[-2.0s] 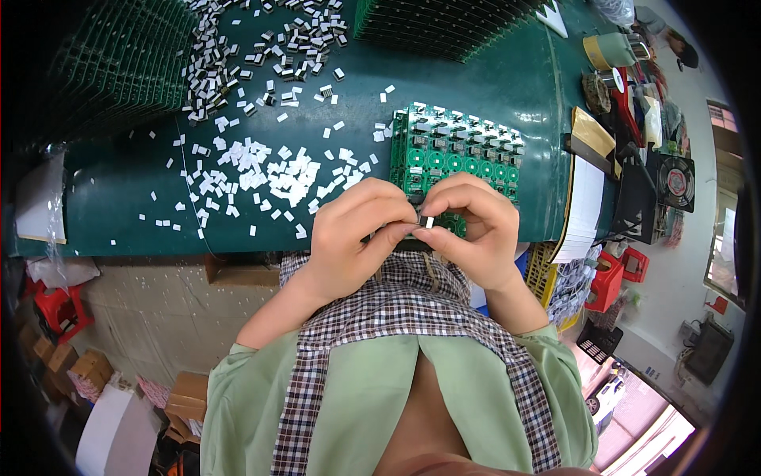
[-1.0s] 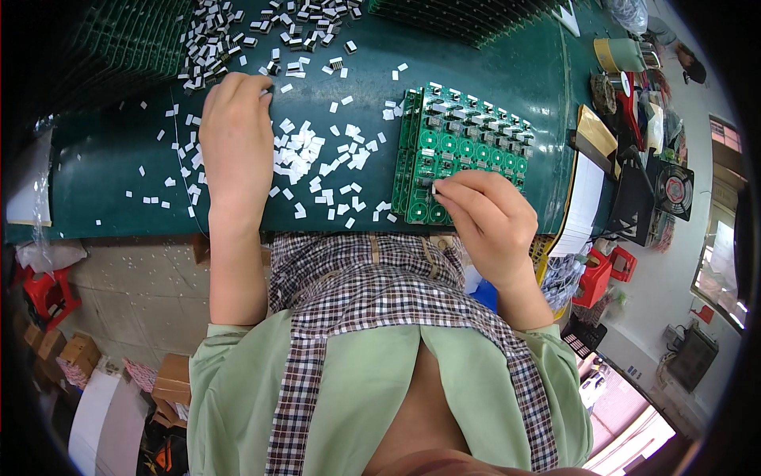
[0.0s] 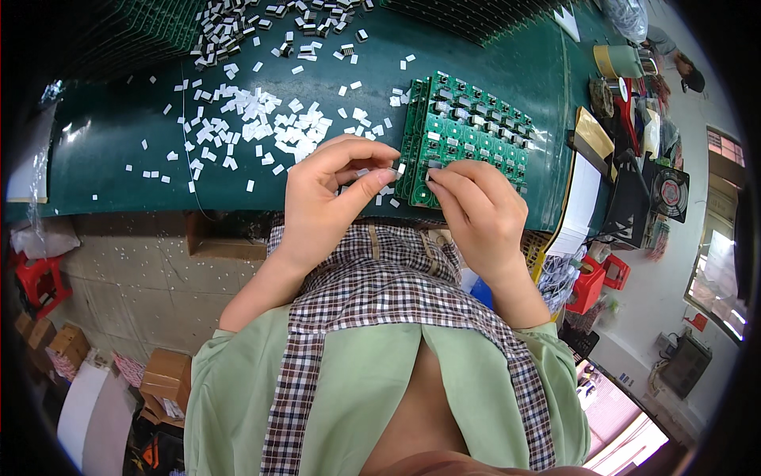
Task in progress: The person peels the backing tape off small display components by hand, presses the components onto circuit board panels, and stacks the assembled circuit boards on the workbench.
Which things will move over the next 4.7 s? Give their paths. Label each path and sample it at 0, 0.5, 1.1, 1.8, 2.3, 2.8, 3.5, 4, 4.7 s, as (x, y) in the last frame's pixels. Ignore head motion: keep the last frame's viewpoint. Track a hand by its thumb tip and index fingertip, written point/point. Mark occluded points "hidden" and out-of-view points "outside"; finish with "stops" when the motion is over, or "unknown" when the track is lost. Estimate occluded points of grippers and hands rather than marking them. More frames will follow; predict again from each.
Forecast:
small black-and-white display component: (398, 170) (429, 208) (444, 212) (450, 182) stops
small black-and-white display component: hidden hidden hidden (311, 62) (364, 122) (401, 164) (443, 208) (443, 213) (451, 229)
left hand: (389, 176)/(394, 154) (416, 208)/(416, 191) (430, 216)/(437, 198) (293, 74)/(307, 50) (349, 131)/(357, 113) (391, 174)/(396, 154) (427, 213)/(433, 192) (431, 219)/(433, 205) (431, 233)/(433, 218)
right hand: (438, 185)/(439, 173) (427, 217)/(436, 194) (439, 220)/(450, 203) (457, 191)/(460, 180) (456, 188)/(459, 179) (452, 202)/(459, 181) (442, 226)/(460, 185) (437, 226)/(451, 204) (439, 241)/(452, 216)

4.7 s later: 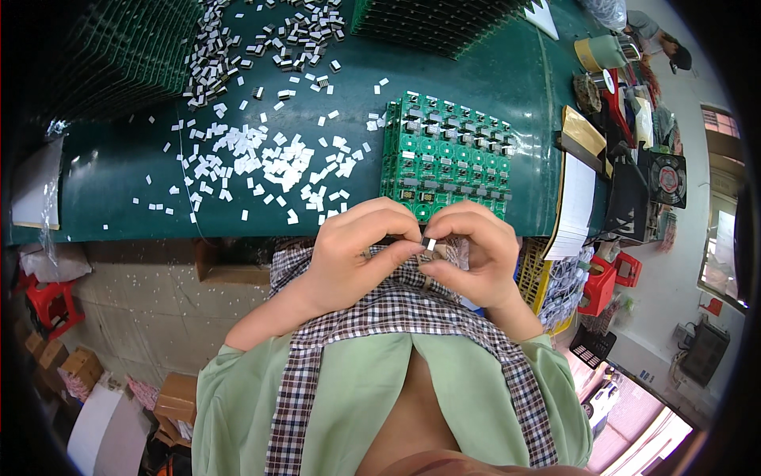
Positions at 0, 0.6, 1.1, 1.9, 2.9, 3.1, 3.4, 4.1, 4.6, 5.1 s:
small black-and-white display component: (428, 243) (434, 230) (446, 196) stops
small black-and-white display component: hidden hidden hidden (326, 130) (414, 223) (422, 229) (433, 232) (441, 238) (441, 231) (441, 227)
left hand: (413, 249)/(411, 234) (419, 236)/(422, 221) (282, 105)/(288, 88) (317, 138)/(319, 121) (400, 229)/(402, 210) (408, 230)/(408, 213) (416, 235)/(414, 226) (433, 245)/(437, 220) (435, 233)/(439, 204) (424, 231)/(426, 221)
right hand: (421, 255)/(430, 231) (433, 238)/(443, 222) (453, 205)/(455, 194) (454, 205)/(452, 196) (417, 243)/(423, 216) (418, 236)/(426, 216) (423, 239)/(434, 222) (438, 243)/(450, 232) (439, 233)/(447, 226) (431, 235)/(447, 220)

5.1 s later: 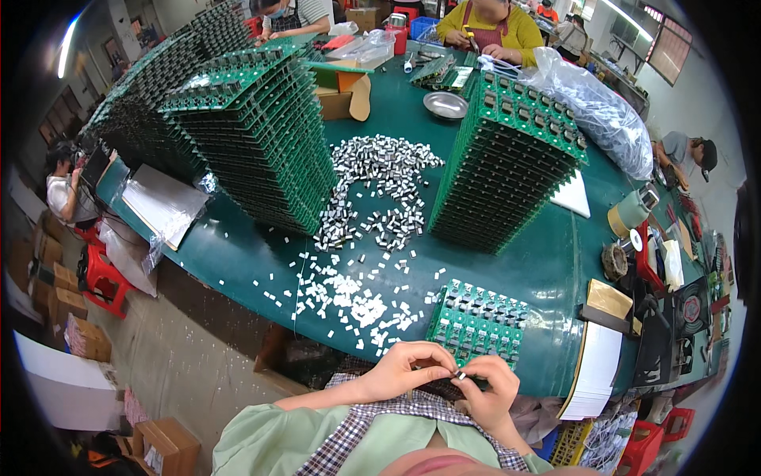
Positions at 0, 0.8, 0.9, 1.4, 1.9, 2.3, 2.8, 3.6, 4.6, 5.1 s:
small black-and-white display component: (459, 374) (449, 373) (451, 375) (453, 372) (497, 350) (481, 357) stops
small black-and-white display component: hidden hidden hidden hidden hidden (325, 266) (322, 275) (456, 384) (497, 364) (491, 361)
left hand: (446, 374)/(449, 368) (439, 376)/(441, 369) (440, 379)/(442, 372) (445, 378)/(446, 367) (315, 266)/(323, 245) (319, 267)/(318, 259) (314, 272)/(319, 266) (442, 386)/(446, 376) (416, 338)/(429, 328) (360, 266)/(361, 253)
right hand: (451, 380)/(464, 370) (442, 379)/(454, 370) (442, 381)/(454, 370) (452, 381)/(464, 371) (498, 359)/(502, 346) (487, 366)/(488, 357) (485, 366)/(484, 357) (449, 394)/(459, 381) (493, 370)/(501, 360) (498, 369)/(498, 361)

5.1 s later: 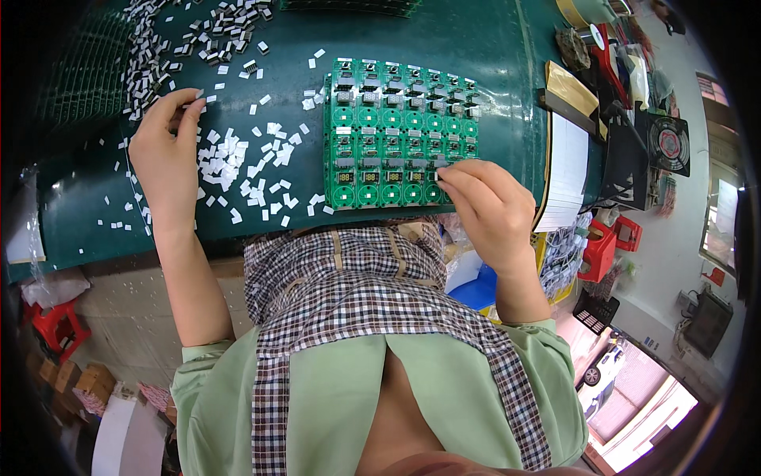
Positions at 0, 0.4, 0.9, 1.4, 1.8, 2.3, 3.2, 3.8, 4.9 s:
small black-and-white display component: (201, 96) (332, 202) (387, 229) (396, 230) (403, 245) (404, 235) (455, 175) stops
small black-and-white display component: hidden hidden hidden hidden hidden hidden hidden (393, 235) (409, 249)
left hand: (194, 106)/(190, 89) (323, 221)/(333, 158) (373, 232)/(374, 198) (379, 234)/(377, 222) (386, 246)/(383, 235) (383, 238)/(389, 221) (237, 85)/(249, 59) (380, 240)/(393, 168) (389, 249)/(387, 236)
right hand: (450, 184)/(448, 173) (428, 213)/(433, 184) (387, 243)/(392, 216) (389, 238)/(399, 219) (391, 250)/(399, 226) (397, 239)/(411, 225) (460, 181)/(464, 173) (394, 246)/(396, 221) (400, 253)/(413, 236)

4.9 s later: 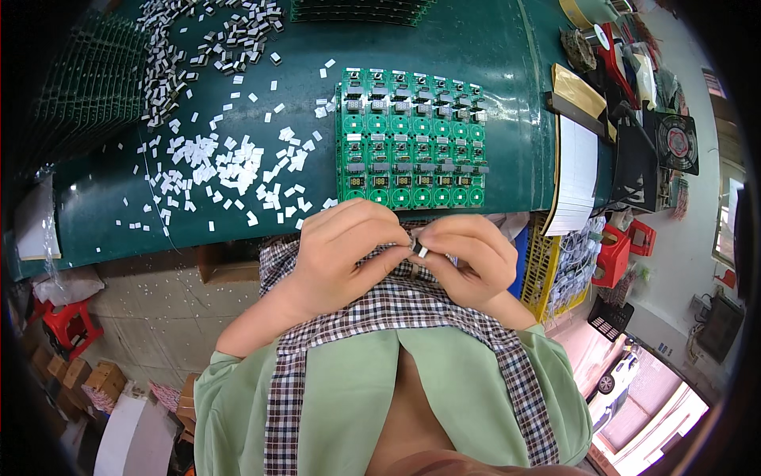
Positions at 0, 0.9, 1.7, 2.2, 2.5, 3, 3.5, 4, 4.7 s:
small black-and-white display component: (421, 250) (479, 181) (476, 177) hidden hidden hidden hidden hidden hidden
left hand: (402, 250)/(399, 237) (368, 202)/(355, 131) (373, 209)/(346, 109) (375, 215)/(328, 110) unknown
right hand: (413, 254)/(424, 237) (485, 187)/(491, 179) (476, 194)/(486, 172) unknown

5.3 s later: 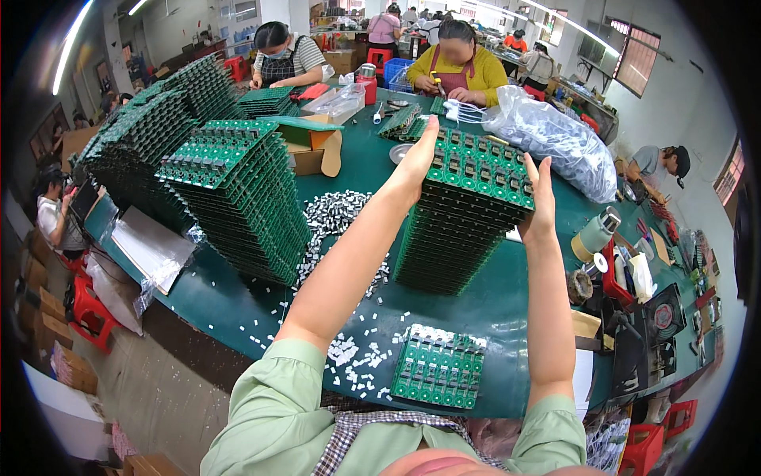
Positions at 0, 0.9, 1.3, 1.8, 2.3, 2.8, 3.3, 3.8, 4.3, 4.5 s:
pile of white backing paper scraps: (344, 351) (344, 351) (340, 349) (343, 352) (334, 341) (342, 345) (335, 336) stops
left hand: (437, 114)/(436, 131) (373, 280)/(365, 251) (328, 349)/(307, 311) (330, 345)/(314, 310) (376, 409)/(382, 359) (366, 355)/(368, 345) (406, 340)/(406, 330) (370, 341)/(380, 328) (371, 395)/(378, 353) (354, 355)/(353, 317)
right hand: (550, 158)/(519, 156) (545, 279)/(544, 262) (521, 290)/(533, 271) (519, 293)/(529, 274) (461, 365)/(462, 333) (432, 377)/(429, 359) (461, 384)/(461, 370) (428, 400)/(426, 376) (386, 379)/(404, 337) (375, 344)/(403, 309)

